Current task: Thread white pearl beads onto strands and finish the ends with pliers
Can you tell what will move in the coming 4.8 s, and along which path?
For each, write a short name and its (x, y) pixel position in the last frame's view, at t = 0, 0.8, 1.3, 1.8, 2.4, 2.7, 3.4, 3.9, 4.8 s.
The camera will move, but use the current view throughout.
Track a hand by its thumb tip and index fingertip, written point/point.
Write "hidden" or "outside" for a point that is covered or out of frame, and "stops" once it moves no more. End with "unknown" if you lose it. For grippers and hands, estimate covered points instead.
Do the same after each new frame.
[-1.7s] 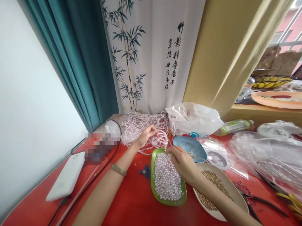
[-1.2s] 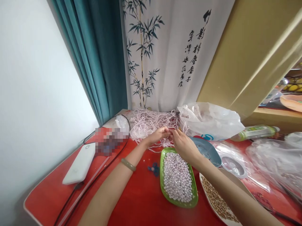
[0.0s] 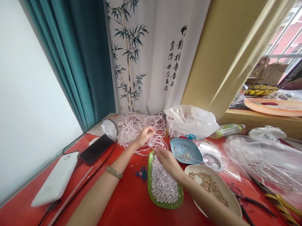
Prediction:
left hand: (156, 132)/(154, 134) (159, 155)/(158, 155) (156, 154)/(155, 153) (155, 154)/(155, 153) (153, 138)/(151, 137) (156, 140)/(154, 140) (157, 133)/(156, 133) (149, 124)/(148, 124) (156, 131)/(155, 132)
right hand: (156, 148)/(155, 155) (149, 163)/(145, 170) (155, 158)/(156, 161) (155, 156)/(157, 159) (159, 156)/(160, 159) (161, 148)/(162, 150) (165, 144)/(165, 150) (166, 150)/(165, 157) (158, 140)/(157, 133)

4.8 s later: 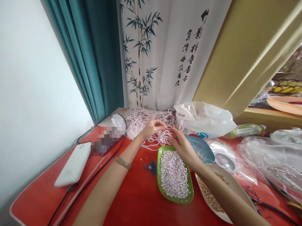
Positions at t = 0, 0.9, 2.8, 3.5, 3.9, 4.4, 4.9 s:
strand of white pearl beads: (163, 136) (162, 127) (166, 135) (165, 133) stops
left hand: (167, 128)/(166, 128) (154, 118)/(152, 119) (159, 130)/(162, 131) (161, 127)/(158, 124) (160, 129)/(157, 125) (162, 128)/(160, 125) (162, 131)/(161, 127)
right hand: (169, 137)/(168, 129) (198, 97)/(193, 100) (219, 64)/(210, 73) (196, 117)/(192, 122) (187, 124)/(185, 125) (167, 132)/(163, 130) (173, 132)/(167, 130)

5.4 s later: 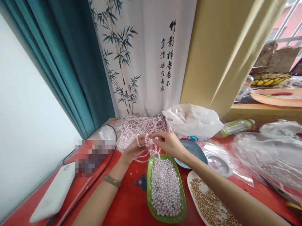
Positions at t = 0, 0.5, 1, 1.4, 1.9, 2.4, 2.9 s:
strand of white pearl beads: (150, 143) (149, 144) (152, 139) (151, 140) (156, 141) (157, 143) (152, 139)
left hand: (148, 142)/(148, 141) (149, 139)/(150, 138) (148, 134)/(150, 125) (145, 137)/(148, 134) (166, 134)/(164, 129) (154, 144)/(155, 145) (161, 147)/(160, 147)
right hand: (156, 141)/(150, 139) (154, 142)/(151, 144) (162, 131)/(164, 134) (170, 126)/(172, 130) (163, 129)/(164, 133) (168, 112)/(166, 127) (148, 107)/(149, 124)

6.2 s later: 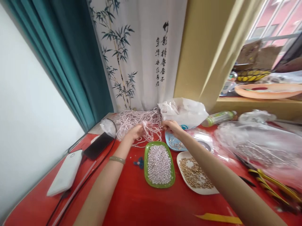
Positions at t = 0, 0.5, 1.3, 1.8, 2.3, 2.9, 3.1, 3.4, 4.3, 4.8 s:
strand of white pearl beads: (150, 131) (145, 124) (150, 126) (156, 127) (159, 129) (168, 137) (167, 137) (166, 135) (149, 122) (155, 122)
left hand: (147, 125)/(148, 123) (136, 114)/(138, 116) (168, 114)/(167, 111) (169, 116)/(168, 116) (156, 126)/(156, 128) (165, 138)/(165, 139) (162, 139)/(164, 139) (162, 136)/(163, 137) (148, 115)/(148, 115) (154, 117)/(155, 117)
right hand: (162, 124)/(165, 127) (179, 109)/(176, 111) (176, 109)/(181, 109) (168, 115)/(170, 116) (177, 105)/(173, 110) (206, 92)/(199, 101) (205, 93)/(199, 101) (201, 94)/(196, 103) (168, 116)/(165, 118) (153, 112)/(153, 114)

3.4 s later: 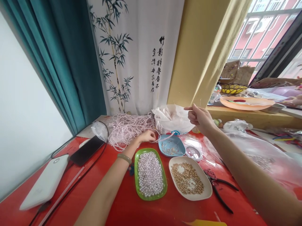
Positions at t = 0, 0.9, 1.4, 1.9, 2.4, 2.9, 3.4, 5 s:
strand of white pearl beads: (159, 139) (144, 127) (149, 127) (133, 128) (166, 147) (166, 152) (156, 153) (130, 131)
left hand: (155, 140)/(155, 141) (142, 119)/(141, 119) (148, 121)/(149, 122) (128, 112)/(127, 115) (180, 140)/(176, 137) (174, 146)/(171, 145) (148, 155)/(149, 154) (160, 169)/(163, 172)
right hand: (191, 102)/(187, 110) (161, 121)/(158, 123) (147, 117)/(146, 119) (182, 116)/(182, 120) (177, 131)/(177, 138) (182, 132)/(175, 137) (207, 123)/(189, 137) (193, 130)/(193, 145)

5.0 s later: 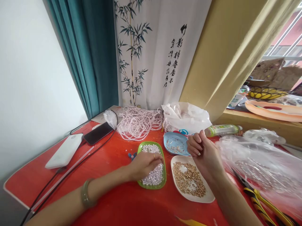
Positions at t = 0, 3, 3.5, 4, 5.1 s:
left hand: (161, 162)/(164, 166) (165, 187)/(163, 185) (163, 182)/(162, 182) (161, 173)/(162, 172) (192, 151)/(190, 162)

